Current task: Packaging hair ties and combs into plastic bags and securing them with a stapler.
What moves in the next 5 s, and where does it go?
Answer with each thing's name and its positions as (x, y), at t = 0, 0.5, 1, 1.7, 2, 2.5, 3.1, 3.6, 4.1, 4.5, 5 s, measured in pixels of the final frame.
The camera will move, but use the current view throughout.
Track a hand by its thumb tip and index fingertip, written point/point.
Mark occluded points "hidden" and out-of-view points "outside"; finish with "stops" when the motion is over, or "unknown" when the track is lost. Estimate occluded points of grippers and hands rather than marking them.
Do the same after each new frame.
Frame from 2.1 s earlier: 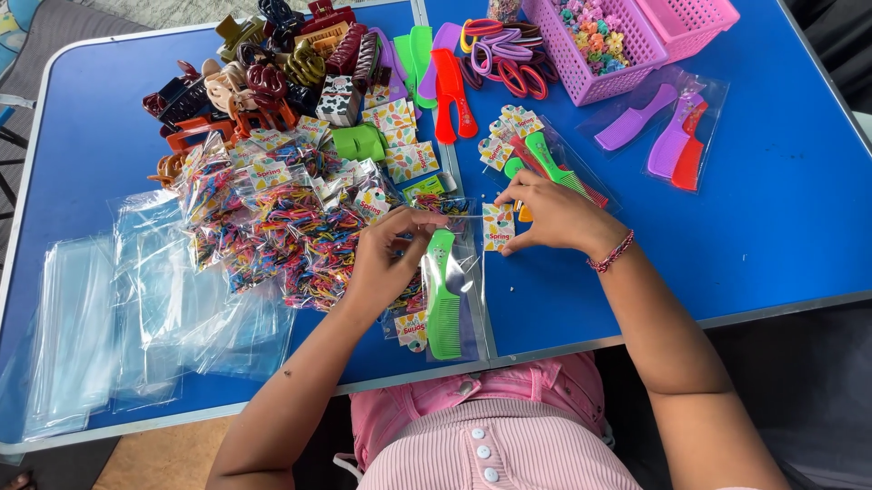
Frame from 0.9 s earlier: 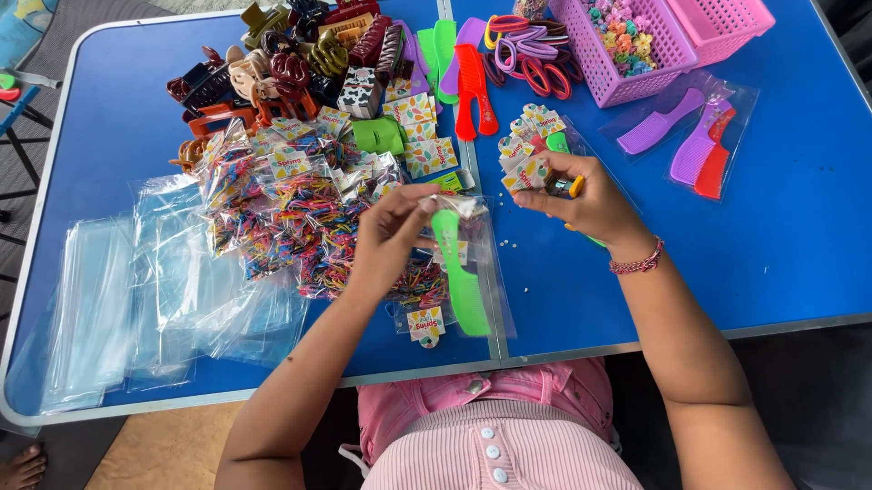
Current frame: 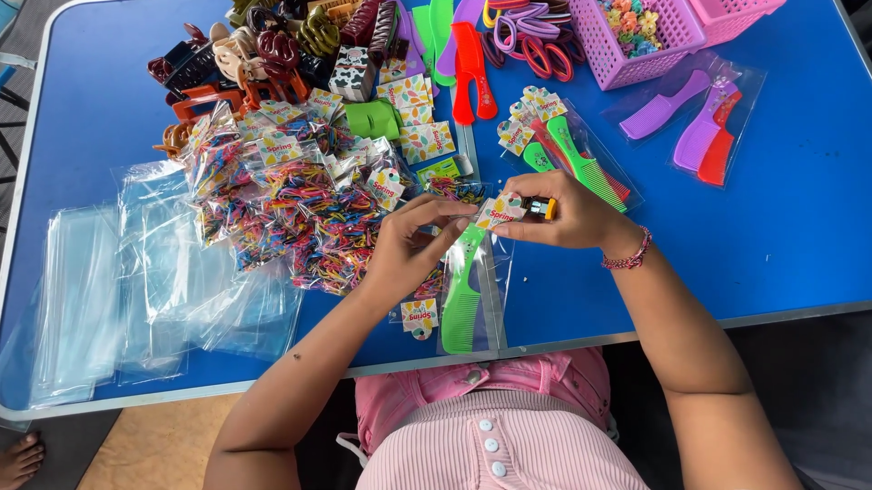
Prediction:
green comb in clear plastic bag: (470, 289) (478, 299) (487, 301) (491, 297) (492, 295) (491, 296) (488, 298) (483, 300) (482, 292) (485, 287) (489, 296)
colorful Spring header card: (500, 210) (501, 219) (500, 222) (499, 217) (499, 213) (498, 217) (496, 221) (493, 222) (484, 216) (481, 211) (492, 220)
small yellow stapler: (540, 208) (538, 213) (542, 210) (541, 203) (541, 201) (538, 203) (536, 206) (533, 210) (539, 168) (540, 164) (531, 192)
left hand: (462, 220)/(475, 204) (464, 224)/(474, 209) (472, 233)/(478, 219) (474, 231)/(477, 218) (471, 231)/(476, 216) (469, 230)/(475, 216) (472, 232)/(474, 216) (477, 235)/(479, 227) (469, 228)/(468, 221) (466, 224)/(466, 217) (474, 236)/(476, 223)
right hand: (498, 231)/(507, 226) (498, 240)/(497, 223) (500, 239)/(500, 224) (501, 227)/(502, 218) (500, 226)/(503, 217) (500, 232)/(506, 223) (495, 234)/(503, 227) (492, 234)/(502, 224) (501, 166)/(511, 153) (512, 174)/(505, 181) (495, 221)/(503, 216)

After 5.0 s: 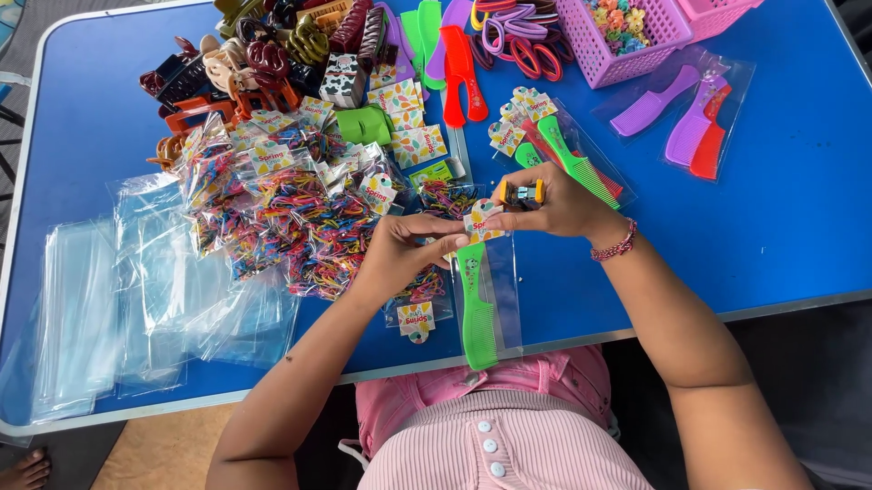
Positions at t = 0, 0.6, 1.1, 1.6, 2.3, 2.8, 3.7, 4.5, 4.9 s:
green comb in clear plastic bag: (484, 298) (481, 298) (473, 299) (470, 301) (476, 309) (476, 310) (483, 314) (477, 273) (572, 142)
colorful Spring header card: (484, 222) (485, 218) (479, 221) (475, 225) (477, 234) (477, 235) (485, 239) (479, 195) (630, 62)
small yellow stapler: (522, 193) (523, 191) (520, 196) (504, 223) (493, 243) (492, 244) (495, 246) (522, 185) (661, 110)
left hand: (466, 239)/(469, 226) (468, 242)/(468, 221) (465, 237)/(462, 223) (463, 238)/(457, 226) (471, 243)/(464, 233) (474, 245)/(468, 233) (481, 255)/(478, 240) (450, 216)/(449, 200) (439, 215)/(442, 198)
right hand: (487, 223)/(495, 218) (488, 221)/(495, 217) (482, 222)/(498, 216) (499, 187)/(506, 226) (482, 211)/(463, 212) (487, 213)/(468, 220) (491, 205)/(509, 240) (492, 221)/(489, 193) (614, 101)/(630, 83)

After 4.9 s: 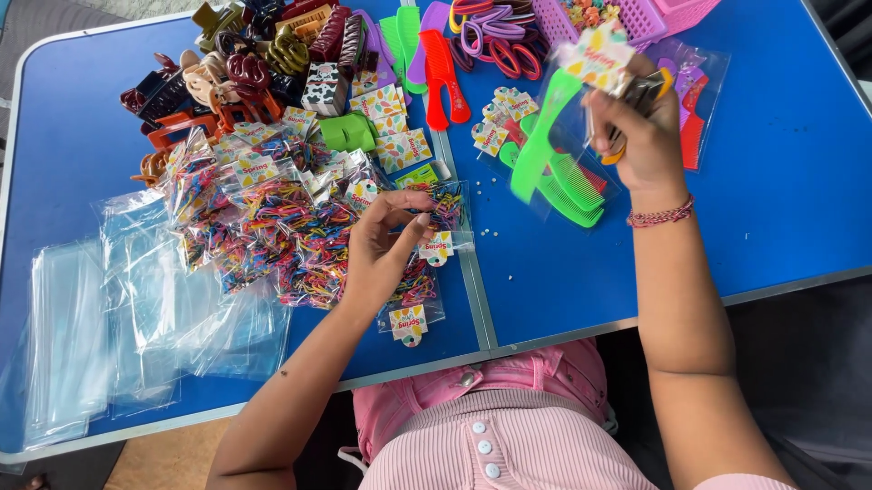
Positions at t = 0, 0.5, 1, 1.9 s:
green comb in clear plastic bag: (552, 139) (561, 188) stops
colorful Spring header card: (597, 59) (524, 116) stops
small yellow stapler: (638, 103) (647, 84) (582, 115) (509, 162)
left hand: (425, 217)/(427, 200) (426, 215)/(431, 202) (424, 216)/(428, 203) (372, 194)/(377, 187)
right hand: (592, 97)/(606, 78) (603, 74)/(619, 61) (544, 130)/(554, 118) (484, 177)/(488, 160)

